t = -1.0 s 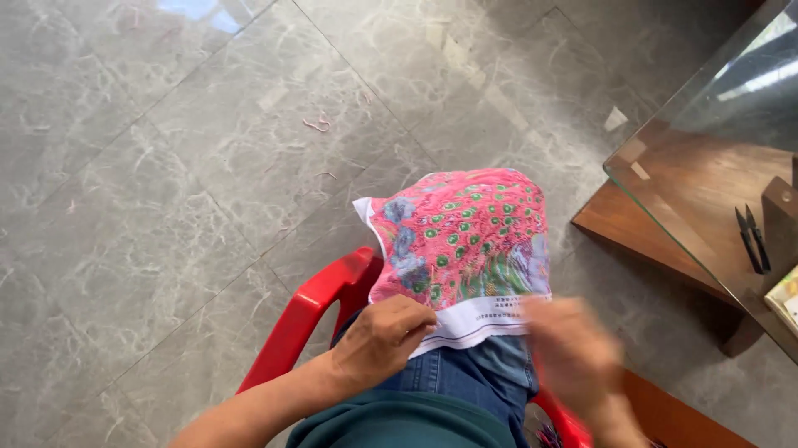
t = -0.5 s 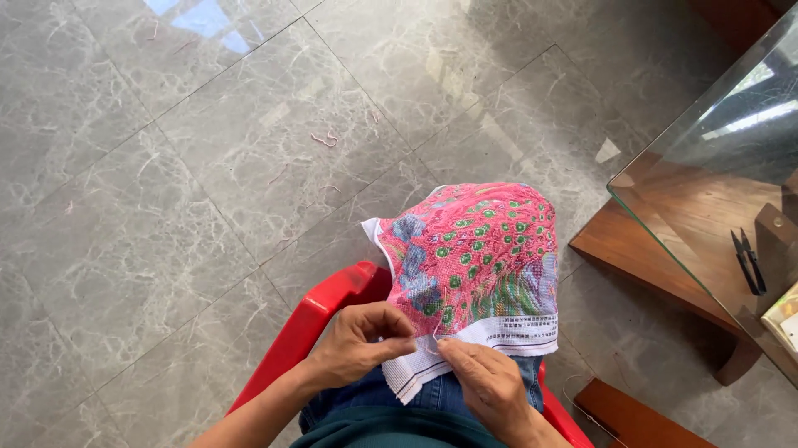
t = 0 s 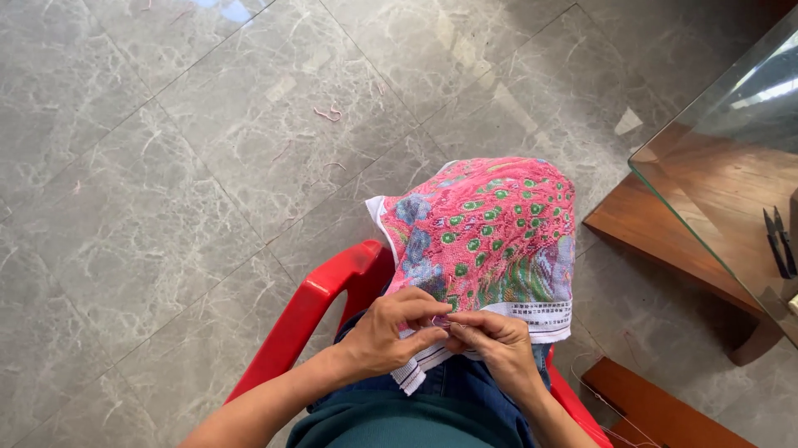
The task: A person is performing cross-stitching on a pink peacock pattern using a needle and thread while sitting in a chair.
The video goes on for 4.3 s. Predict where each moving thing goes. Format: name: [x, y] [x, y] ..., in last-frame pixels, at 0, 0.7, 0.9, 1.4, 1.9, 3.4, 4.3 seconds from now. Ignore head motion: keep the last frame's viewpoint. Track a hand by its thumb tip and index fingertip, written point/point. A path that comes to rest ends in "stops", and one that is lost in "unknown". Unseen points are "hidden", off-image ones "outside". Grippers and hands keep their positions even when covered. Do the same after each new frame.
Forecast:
pink peacock cross-stitch fabric: [480, 253] [483, 259] [477, 265] [483, 268] [470, 271] [478, 253] [478, 253]
needle with pink thread: [440, 321] [475, 319] [487, 319] [522, 317] [505, 324] [500, 279] [484, 291]
left hand: [442, 335]/[452, 312] [445, 348]/[443, 343] [399, 303]/[366, 311] [430, 303]/[441, 273] [432, 305]/[400, 304] [485, 298]/[493, 267] [464, 295]/[474, 299]
right hand: [456, 329]/[450, 319] [454, 353]/[454, 347] [494, 350]/[490, 343] [573, 329]/[566, 323] [536, 326]/[535, 321] [512, 293]/[513, 292] [495, 292]/[497, 292]

